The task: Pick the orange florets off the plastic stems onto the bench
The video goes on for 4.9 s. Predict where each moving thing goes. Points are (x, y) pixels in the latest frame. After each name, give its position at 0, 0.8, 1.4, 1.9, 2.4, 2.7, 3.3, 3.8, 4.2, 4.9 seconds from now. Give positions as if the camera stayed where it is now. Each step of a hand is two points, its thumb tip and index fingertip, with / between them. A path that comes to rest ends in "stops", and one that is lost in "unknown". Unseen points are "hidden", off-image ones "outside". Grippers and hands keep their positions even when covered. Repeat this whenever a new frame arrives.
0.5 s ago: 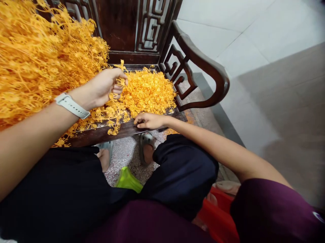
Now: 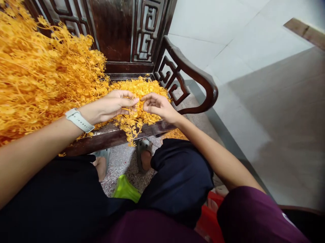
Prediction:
orange plastic floret stem: (129, 120) (142, 111) (129, 111) (136, 105) (135, 105) (134, 108) (138, 106) (140, 115) (143, 97) (124, 109)
left hand: (140, 103)/(135, 102) (153, 86)/(143, 101) (144, 72)/(138, 88) (135, 78)/(138, 86) (135, 73)/(138, 83) (134, 61)/(136, 78) (133, 62)/(136, 77) (155, 93)/(151, 105) (139, 99)/(139, 105) (131, 59)/(128, 79)
right hand: (141, 111)/(140, 104) (148, 90)/(150, 99) (160, 86)/(160, 94) (151, 97)/(149, 90) (140, 105)/(144, 109) (144, 100)/(151, 103) (143, 100)/(150, 105) (139, 109)/(149, 111) (156, 99)/(162, 104) (150, 111)/(149, 114)

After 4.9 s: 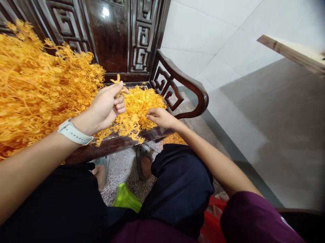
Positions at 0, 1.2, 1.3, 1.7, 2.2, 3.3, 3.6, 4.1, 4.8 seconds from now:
orange plastic floret stem: (122, 116) (123, 111) (126, 110) (131, 108) (128, 102) (137, 110) (137, 107) (137, 113) (124, 119)
left hand: (126, 74)/(124, 90) (144, 99)/(140, 96) (145, 98)/(141, 99) (141, 102)/(138, 98) (135, 102)/(136, 98) (151, 105)/(141, 106) (153, 104)/(136, 111) (155, 101)/(139, 109) (139, 91)/(133, 101)
right hand: (147, 117)/(146, 120) (150, 97)/(154, 97) (150, 97)/(154, 97) (146, 99)/(146, 96) (148, 98)/(153, 100) (140, 104)/(144, 110) (144, 95)/(147, 106) (147, 100)/(152, 104) (158, 88)/(158, 87)

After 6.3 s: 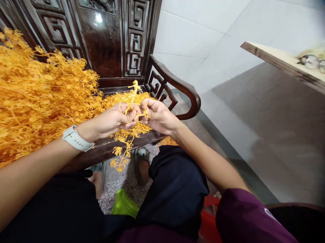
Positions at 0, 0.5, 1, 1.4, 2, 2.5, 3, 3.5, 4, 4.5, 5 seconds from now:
orange plastic floret stem: (129, 125) (117, 115) (118, 111) (115, 106) (133, 101) (143, 116) (152, 125) (161, 141) (160, 126) (167, 110) (161, 114)
left hand: (142, 124)/(133, 121) (129, 94)/(123, 98) (125, 87)/(116, 93) (135, 102)/(122, 83) (141, 110)/(135, 111) (138, 109)/(134, 115) (148, 117)/(140, 123) (160, 130)/(150, 136) (144, 110)/(135, 115) (125, 104)/(124, 101) (151, 119)/(144, 122)
right hand: (144, 112)/(146, 111) (143, 114)/(141, 111) (132, 116)/(129, 116) (130, 120)/(130, 124) (145, 106)/(144, 109) (143, 115)/(147, 112) (147, 118)/(156, 116) (156, 125)/(157, 120) (163, 114)/(164, 114) (156, 107)/(154, 117) (149, 117)/(151, 111)

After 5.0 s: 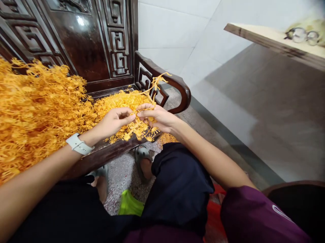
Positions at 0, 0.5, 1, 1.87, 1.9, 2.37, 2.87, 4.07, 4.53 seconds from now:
orange plastic floret stem: (148, 111) (142, 119) (149, 110) (142, 111) (143, 110) (140, 113) (135, 120) (150, 111) (151, 113)
left hand: (139, 118)/(134, 122) (137, 124)/(128, 124) (113, 103)/(110, 105) (140, 117)/(136, 117) (140, 117)/(135, 117) (137, 117)/(128, 113) (132, 126)/(129, 122) (138, 116)/(132, 118) (137, 120)/(131, 120)
right hand: (136, 116)/(138, 110) (135, 124)/(137, 114) (141, 113)/(141, 107) (140, 112)/(142, 108) (140, 112)/(142, 108) (132, 120)/(137, 114) (133, 124)/(139, 125) (134, 117)/(138, 121) (135, 119)/(136, 124)

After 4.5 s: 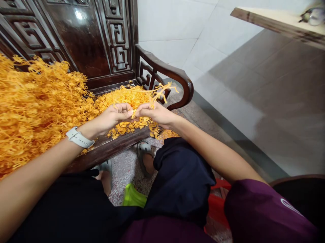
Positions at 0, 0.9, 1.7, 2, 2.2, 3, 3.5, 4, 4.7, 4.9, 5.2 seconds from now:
orange plastic floret stem: (151, 107) (154, 100) (145, 108) (143, 107) (143, 107) (140, 105) (142, 112) (142, 109) (152, 98) stops
left hand: (137, 115)/(132, 115) (124, 109)/(118, 108) (140, 107)/(133, 114) (138, 110)/(131, 115) (138, 112)/(129, 116) (135, 119)/(127, 123) (134, 120)/(130, 122) (135, 120)/(128, 122) (136, 112)/(126, 117) (135, 112)/(129, 115) (125, 107)/(118, 107)
right hand: (136, 114)/(137, 119) (139, 97)/(140, 108) (136, 108)/(141, 112) (135, 110)/(143, 113) (134, 112)/(142, 114) (133, 116)/(142, 117) (131, 120)/(141, 120) (132, 119)/(142, 118) (140, 109)/(146, 111) (140, 104)/(144, 107) (144, 96)/(141, 102)

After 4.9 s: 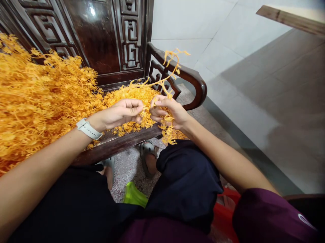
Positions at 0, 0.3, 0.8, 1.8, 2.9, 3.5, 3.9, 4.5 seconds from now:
orange plastic floret stem: (165, 98) (164, 98) (163, 103) (154, 104) (169, 92) (165, 95) (156, 117) (140, 118)
left hand: (147, 111)/(140, 114) (134, 105)/(127, 105) (146, 105)/(143, 111) (141, 98)/(138, 99) (159, 104)/(153, 109) (136, 106)/(136, 81) (157, 131)/(169, 118) (143, 116)/(145, 111)
right hand: (153, 103)/(156, 106) (156, 95)/(152, 101) (155, 96)/(153, 97) (144, 102)/(150, 105) (162, 83)/(153, 90) (154, 91)/(152, 101) (150, 123)/(149, 121) (153, 113)/(152, 105)

